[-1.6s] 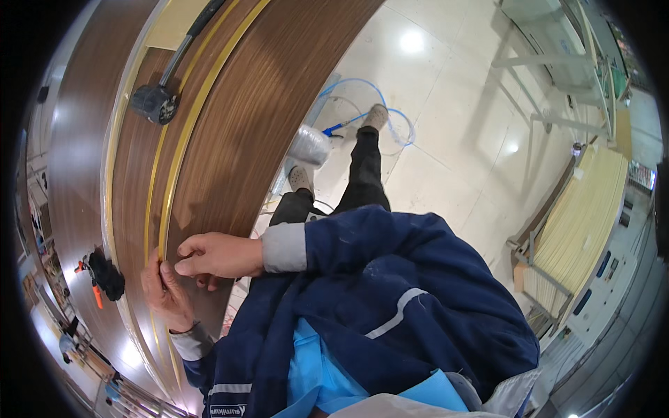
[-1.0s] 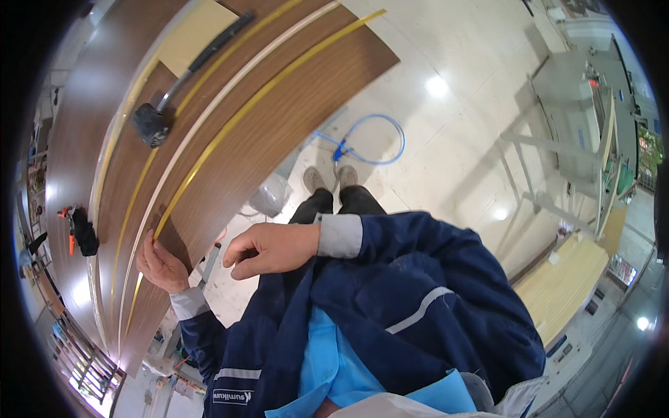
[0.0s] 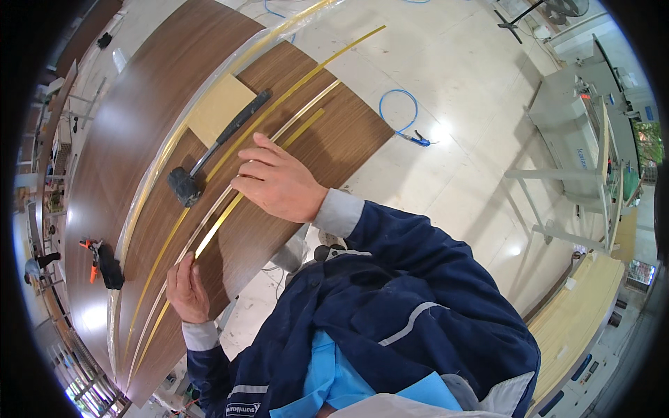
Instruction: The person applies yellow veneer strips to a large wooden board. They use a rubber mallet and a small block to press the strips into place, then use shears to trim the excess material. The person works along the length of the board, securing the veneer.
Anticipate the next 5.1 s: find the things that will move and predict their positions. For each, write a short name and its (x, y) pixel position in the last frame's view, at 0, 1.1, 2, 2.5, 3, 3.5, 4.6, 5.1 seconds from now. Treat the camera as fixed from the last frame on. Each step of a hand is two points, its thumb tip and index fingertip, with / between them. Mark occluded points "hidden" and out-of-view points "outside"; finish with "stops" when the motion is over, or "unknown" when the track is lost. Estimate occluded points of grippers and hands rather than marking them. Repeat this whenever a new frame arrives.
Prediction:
yellow veneer strip: (204, 241) (230, 216) (232, 214) (230, 215) (227, 228) (230, 221) (239, 224) (249, 205)
left hand: (191, 267)/(188, 257) (224, 205)/(226, 190) (224, 200)/(225, 186) (222, 201)/(224, 187) (222, 201)/(224, 186) (220, 203)/(223, 187) (225, 194)/(230, 176) (231, 195)/(234, 179)
right hand: (250, 193)/(239, 185) (293, 157)/(289, 114) (293, 153)/(292, 109) (293, 148)/(294, 110) unknown

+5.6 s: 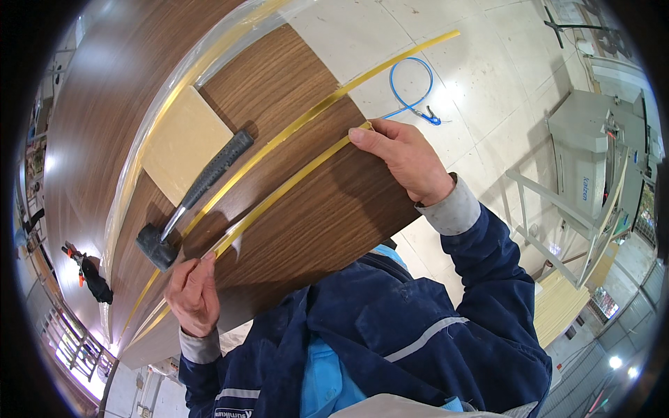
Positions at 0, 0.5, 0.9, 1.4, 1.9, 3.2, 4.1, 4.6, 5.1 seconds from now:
yellow veneer strip: (230, 238) (233, 240) (233, 230) (204, 251) (202, 255) (185, 270) stops
black cloth: (96, 282) (96, 282) (96, 282) (96, 282) (96, 282) (96, 282) (99, 270) (195, 266) (358, 117)
left hand: (208, 266)/(209, 254) (211, 266)/(211, 253) (216, 266)/(210, 250) (293, 270)/(249, 225) (362, 254)/(297, 192) (336, 266)/(269, 218) (248, 263)/(229, 233) (297, 275)/(237, 233) (283, 273)/(225, 241)
right hand: (352, 131)/(349, 136) (358, 127)/(355, 137) (358, 123)/(358, 133) (360, 121)/(355, 127) (364, 118)/(361, 121) (342, 191)/(330, 149) (105, 272)/(90, 265) (242, 212)/(183, 175) (347, 134)/(350, 128)

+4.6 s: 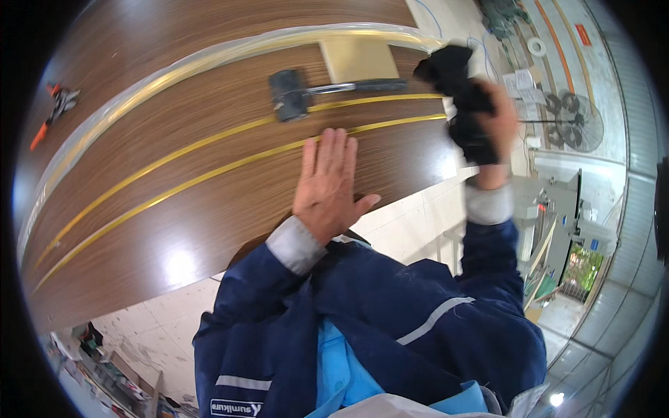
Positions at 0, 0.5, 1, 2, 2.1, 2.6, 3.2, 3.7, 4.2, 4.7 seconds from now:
black rubber mallet: (326, 89) (326, 89) (326, 89) (326, 89) (326, 89) (323, 95) (471, 139) (454, 145) stops
black cloth: (462, 99) (436, 117) (414, 138) (450, 140) (458, 135) outside stops
left hand: (376, 201)/(352, 143) (354, 203)/(337, 145) (353, 204)/(333, 145) (422, 187)/(422, 137) (423, 185)/(423, 135) (422, 172)/(417, 138) (429, 173)/(424, 121) (429, 170)/(422, 121) (425, 187)/(419, 131) (391, 205)/(374, 137)
right hand: (462, 102)/(461, 74) (425, 123)/(426, 121) (419, 118)/(423, 115) (470, 120)/(468, 118) (480, 114)/(478, 111) (336, 102)/(346, 84) (470, 177)/(476, 160) (464, 189)/(470, 165) stops

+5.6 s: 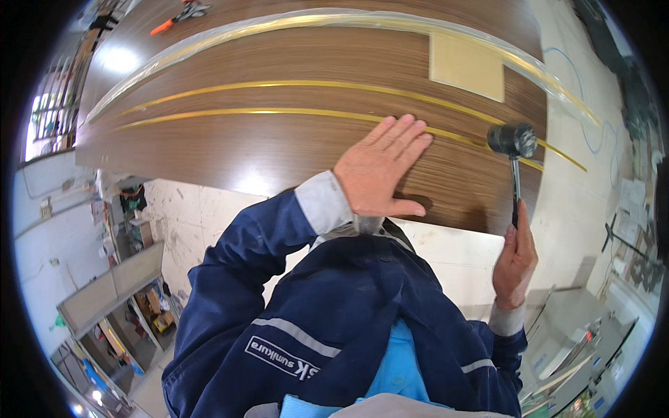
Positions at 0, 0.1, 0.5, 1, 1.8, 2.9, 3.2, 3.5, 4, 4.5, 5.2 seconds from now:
black rubber mallet: (514, 167) (511, 176) (568, 221) (491, 211) (361, 143) (90, 290) (192, 145) (125, 206) (103, 211) (106, 214) (113, 136)
small tan block: (466, 65) (466, 65) (470, 66) (399, 130) (292, 115) (190, 123) (180, 121) (163, 126) (142, 128) (128, 132) (118, 131)
left hand: (423, 210)/(426, 134) (423, 210)/(424, 132) (453, 88)/(455, 39) (380, 165)/(389, 105) (289, 149)/(289, 101) (196, 145)/(188, 105) (183, 142)/(179, 107) (167, 148)/(164, 108) (146, 147)/(144, 113) (133, 149)/(128, 119) (123, 142)/(117, 120)
right hand: (512, 230)/(523, 202) (499, 233)/(509, 204) (531, 273)/(544, 248) (472, 271)/(493, 248) (340, 232)/(367, 208) (136, 277)/(172, 251) (176, 204)/(193, 196) (142, 222)/(159, 210) (126, 208)/(137, 198) (117, 198)/(125, 194) (111, 183)/(118, 181)

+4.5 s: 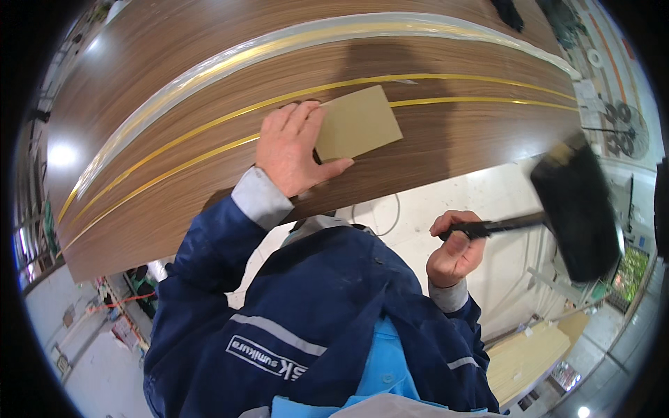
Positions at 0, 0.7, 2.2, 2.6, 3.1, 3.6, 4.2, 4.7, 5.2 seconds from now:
black rubber mallet: (533, 219) (324, 135) (184, 346) (139, 361) (114, 337) (102, 329) (91, 240) (83, 245) (74, 257)
small tan block: (353, 124) (292, 127) (149, 193) (125, 200) (113, 207) (98, 219) (91, 228) (81, 235) (80, 239)
left hand: (349, 160)/(332, 103) (280, 163)/(261, 116) (148, 223)/(129, 182) (127, 229)/(108, 194) (115, 232)/(100, 204) (101, 241)/(86, 215) (93, 246)/(82, 220) (84, 252)/(71, 229) (81, 255)/(70, 236)
right hand: (458, 223)/(452, 213) (344, 235)/(352, 226) (173, 301)/(183, 293) (143, 311)/(152, 302) (128, 315)/(135, 308) (111, 306)/(117, 303) (105, 284)/(113, 286) (101, 285)/(106, 285) (96, 285)/(103, 287)

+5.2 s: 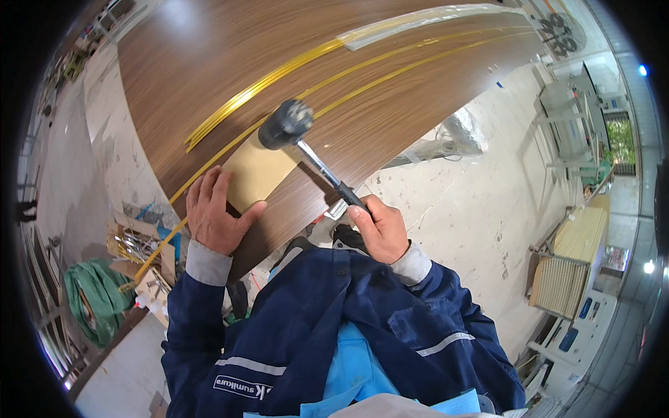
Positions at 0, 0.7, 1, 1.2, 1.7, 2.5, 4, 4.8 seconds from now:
black rubber mallet: (308, 153) (403, 75) (403, 75) (403, 75) (403, 75) (403, 75) (403, 75) (348, 112)
small tan block: (255, 170) (324, 56) stops
left hand: (258, 202)/(227, 170) (449, 92)/(430, 54) (476, 70)/(457, 39) (495, 65)/(477, 36) (518, 56)/(505, 34) (536, 52)/(527, 36) (525, 29)/(522, 18) (356, 82)/(345, 133)
right hand: (351, 208)/(355, 213) (410, 185)/(394, 175) (498, 196)/(493, 192) (511, 188)/(506, 186) (533, 132)/(529, 133) (534, 39)/(534, 40) (525, 39)/(523, 40) (513, 46)/(512, 48)

